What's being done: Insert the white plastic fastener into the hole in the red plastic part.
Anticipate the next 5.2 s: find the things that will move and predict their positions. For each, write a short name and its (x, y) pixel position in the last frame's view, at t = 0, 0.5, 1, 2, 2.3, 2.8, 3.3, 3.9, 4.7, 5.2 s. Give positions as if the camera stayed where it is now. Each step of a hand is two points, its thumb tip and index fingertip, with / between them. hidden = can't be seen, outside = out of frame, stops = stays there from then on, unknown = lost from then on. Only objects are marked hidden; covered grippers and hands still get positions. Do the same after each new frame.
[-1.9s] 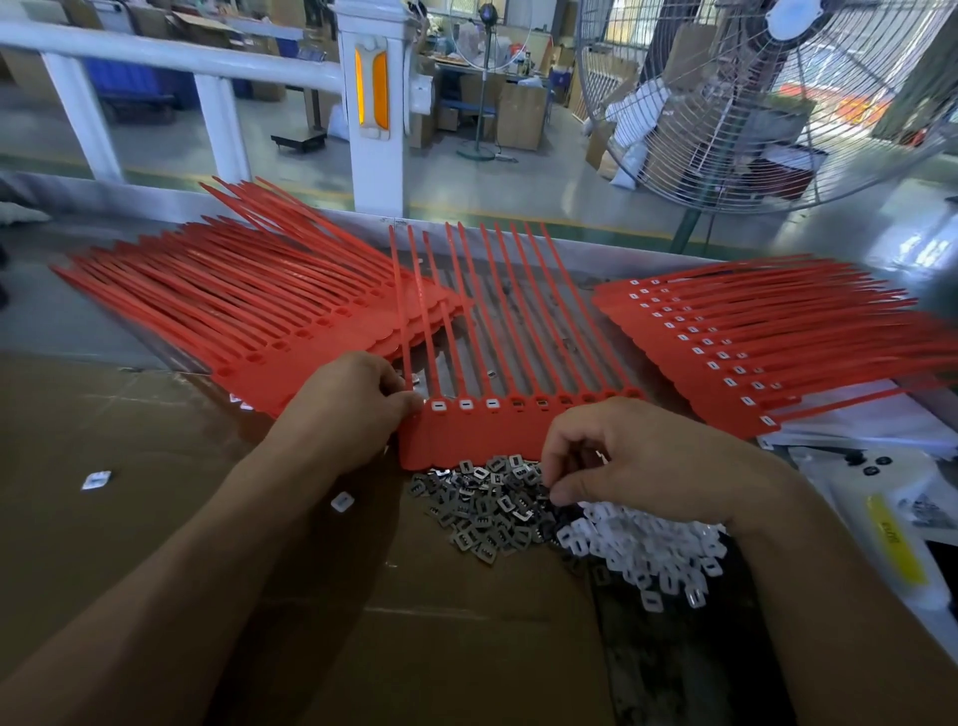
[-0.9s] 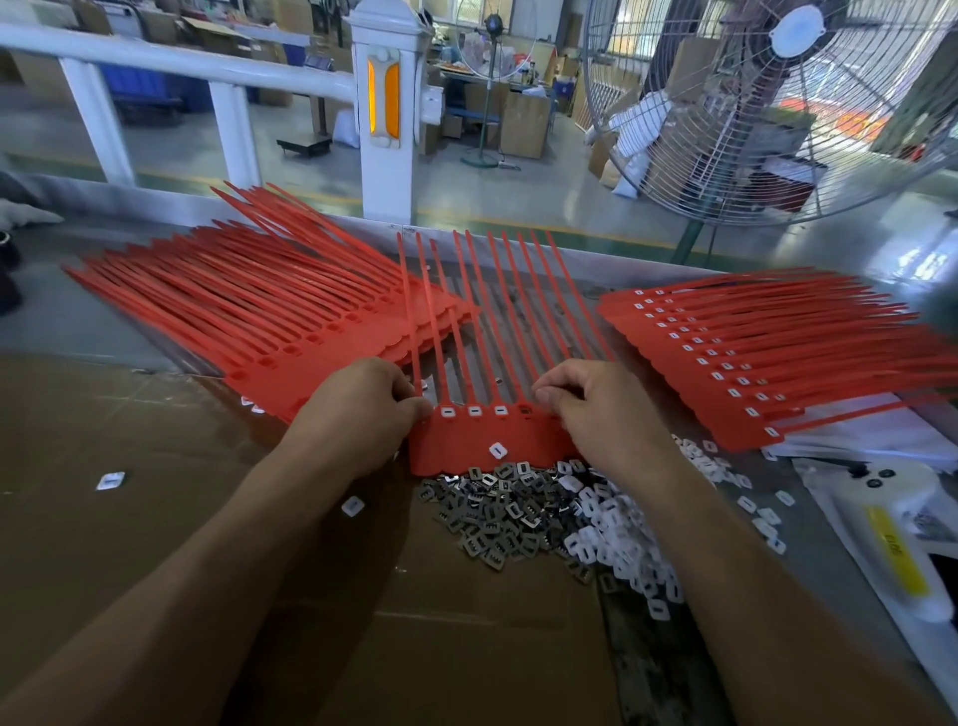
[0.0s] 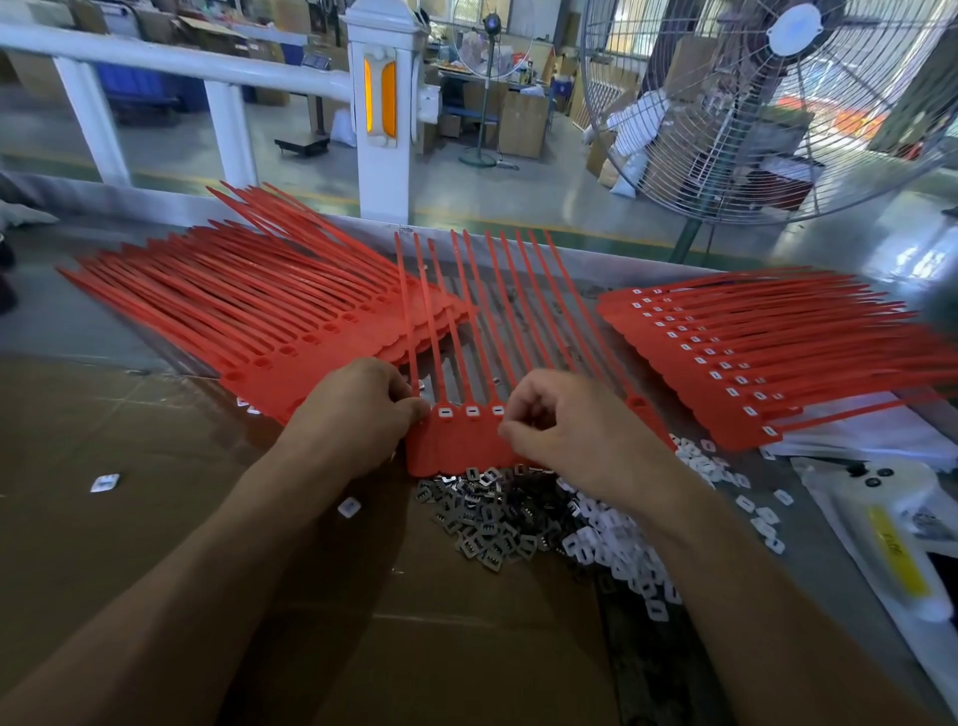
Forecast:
white plastic fastener: (513, 429) (531, 403) (528, 393) (526, 408) stops
right hand: (500, 426)/(507, 427) (535, 392)/(518, 387) (529, 393)/(519, 380) (528, 384)/(529, 396) (523, 388)/(526, 400) (543, 398)/(519, 397) (566, 414)/(545, 405) (554, 449)/(562, 452) (551, 388)/(557, 400) (544, 393)/(550, 402)

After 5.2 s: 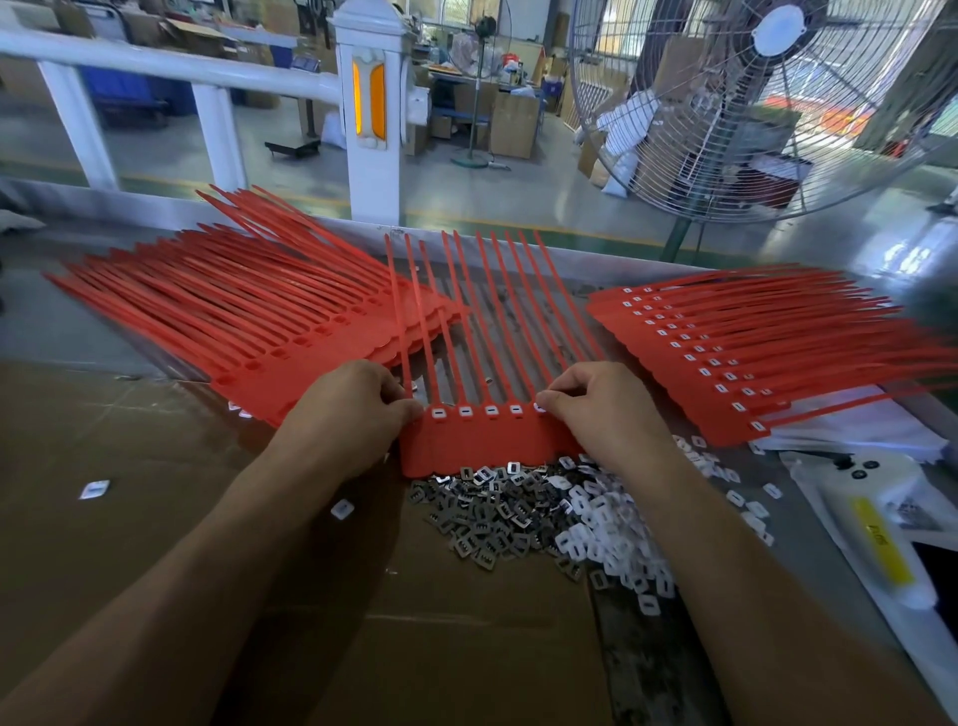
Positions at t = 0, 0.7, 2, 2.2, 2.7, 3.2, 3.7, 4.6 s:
right hand: (535, 392)/(542, 400) (561, 408)/(530, 403) (563, 382)/(564, 400) (562, 388)/(561, 405) (576, 396)/(559, 397) (585, 411)/(557, 408) (577, 460)/(577, 450) (588, 397)/(584, 394)

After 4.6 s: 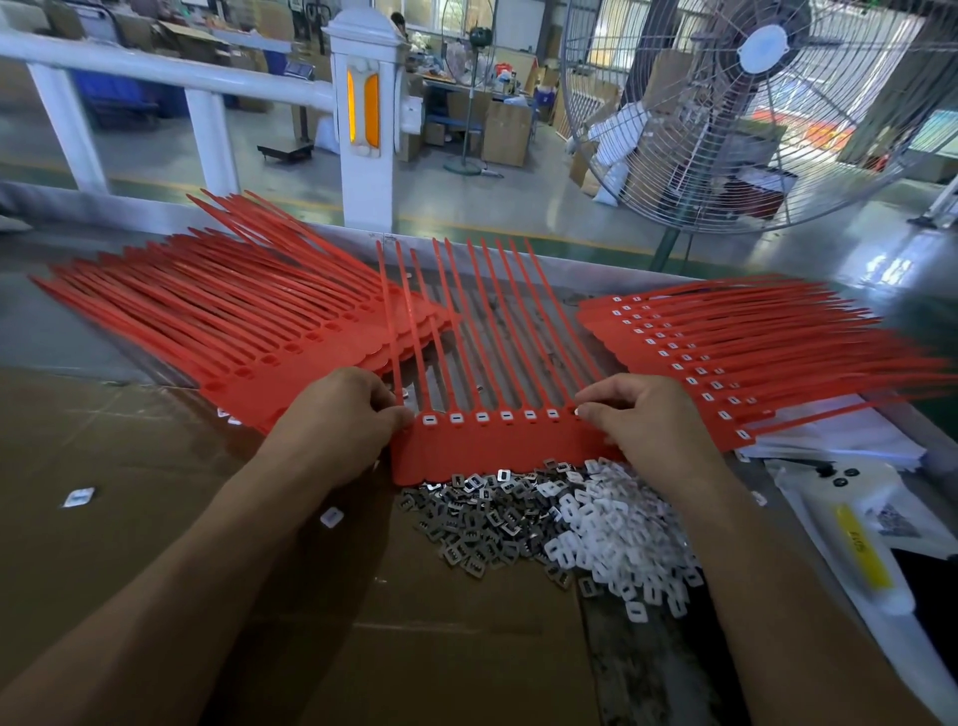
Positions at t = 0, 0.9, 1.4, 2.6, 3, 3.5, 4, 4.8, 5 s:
white plastic fastener: hidden hidden hidden (588, 430) (570, 405) (603, 388) (595, 397) (592, 408) (592, 409)
right hand: (579, 404)/(575, 401) (574, 402)/(570, 395) (590, 416)/(565, 399) (583, 423)/(581, 416) (568, 417)/(555, 390) (608, 384)/(601, 389) (597, 385)/(595, 397) (590, 395)/(591, 403) (605, 401)/(589, 403)

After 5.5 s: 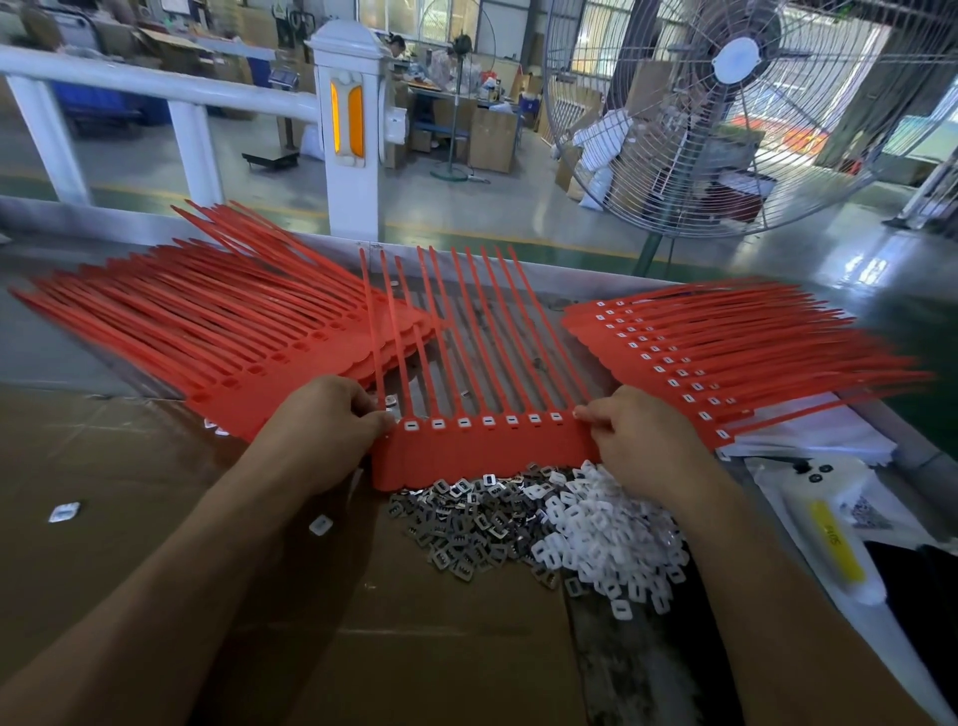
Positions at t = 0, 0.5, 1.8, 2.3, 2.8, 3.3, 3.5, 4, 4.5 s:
right hand: (594, 423)/(571, 412) (576, 460)/(587, 464) (597, 414)/(583, 399) (597, 403)/(586, 391) (591, 390)/(584, 406) (585, 396)/(587, 410) (583, 395)/(588, 408) (608, 410)/(582, 407) (608, 417)/(579, 413)

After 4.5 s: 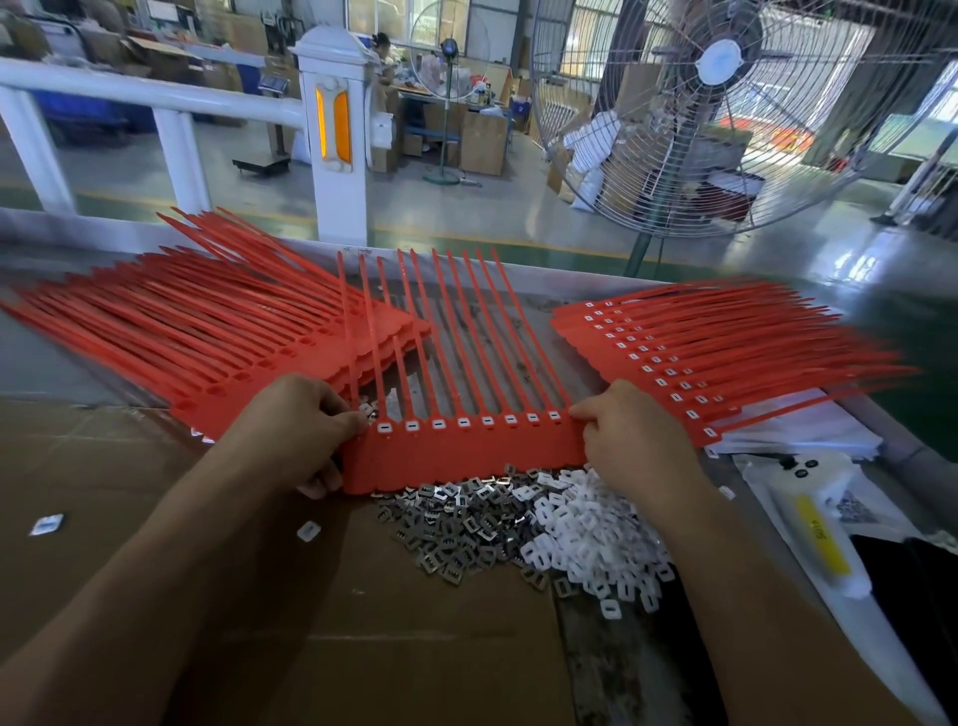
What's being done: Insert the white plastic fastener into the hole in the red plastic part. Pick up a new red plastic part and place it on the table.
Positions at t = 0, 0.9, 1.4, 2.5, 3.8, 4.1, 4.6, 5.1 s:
red plastic seal strip: (472, 437) (481, 426) (484, 426) (504, 383) (641, 341) stops
red plastic seal strip: (272, 365) (272, 365) (272, 365) (272, 365) (272, 365) (272, 365) (294, 348) (319, 316)
white plastic fastener: (463, 422) (476, 413) (476, 418) (491, 376) hidden hidden hidden hidden
white plastic fastener: (486, 421) (498, 414) (500, 419) (516, 375) hidden hidden hidden hidden
white plastic fastener: (510, 419) (521, 414) (522, 414) (543, 371) hidden hidden hidden hidden
white plastic fastener: (531, 418) (541, 413) (546, 408) (570, 367) hidden hidden hidden hidden
white plastic fastener: (554, 415) (562, 410) (569, 400) (599, 361) hidden hidden hidden hidden
white plastic fastener: (573, 412) (581, 408) (591, 389) (626, 359) hidden hidden hidden hidden
left hand: (366, 415)/(358, 422) (383, 394)/(379, 405) (384, 393)/(380, 401) (387, 371)/(380, 372) (391, 386)/(390, 353) (377, 377)/(382, 361) (336, 376)/(288, 359) (311, 330)/(295, 373)
right hand: (597, 416)/(569, 414) (589, 401)/(586, 407) (586, 396)/(591, 374) (607, 363)/(593, 349) (647, 389)/(659, 371) (669, 381)/(630, 385) (661, 365)/(617, 371) (595, 366)/(577, 363)

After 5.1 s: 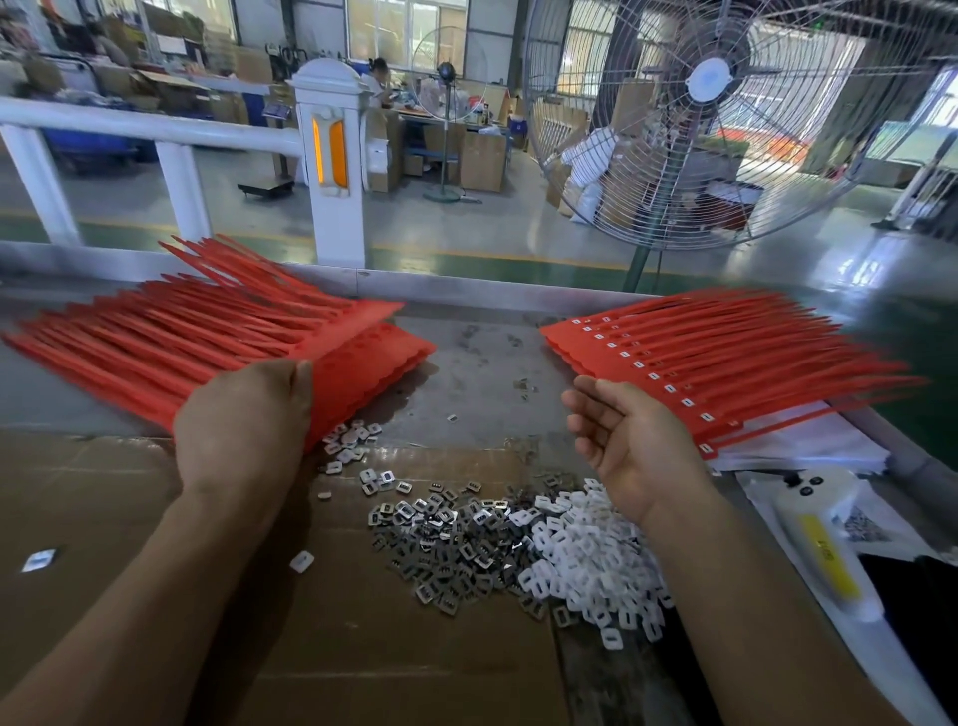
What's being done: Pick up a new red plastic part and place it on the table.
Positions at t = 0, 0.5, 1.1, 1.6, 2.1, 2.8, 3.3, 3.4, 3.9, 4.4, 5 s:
red plastic seal strip: (311, 344) (223, 212) (417, 358) (448, 361) (480, 376) (460, 389) (603, 357) (606, 343) (557, 378) (542, 364) (499, 392)
red plastic seal strip: hidden (326, 383) (421, 399) (431, 403) (460, 417) (471, 346) (440, 384) (442, 384) (433, 386) (377, 378) (330, 380)
left hand: (304, 358)/(289, 401) (219, 296)/(217, 287) (368, 369)/(363, 374) (414, 391)/(403, 405) (517, 482)/(501, 488) (504, 485)/(533, 463) (434, 414)/(422, 406) (451, 439)/(426, 392) (446, 436)/(432, 390) (372, 431)/(358, 433) (421, 369)/(418, 410)
right hand: (591, 386)/(572, 384) (573, 386)/(556, 387) (563, 362)/(519, 387) (495, 381)/(461, 368) (506, 372)/(509, 364) (505, 392)/(483, 383) (620, 376)/(615, 368) (620, 391)/(606, 378) (585, 379)/(587, 376) (592, 360)/(596, 357) (547, 390)/(542, 383)

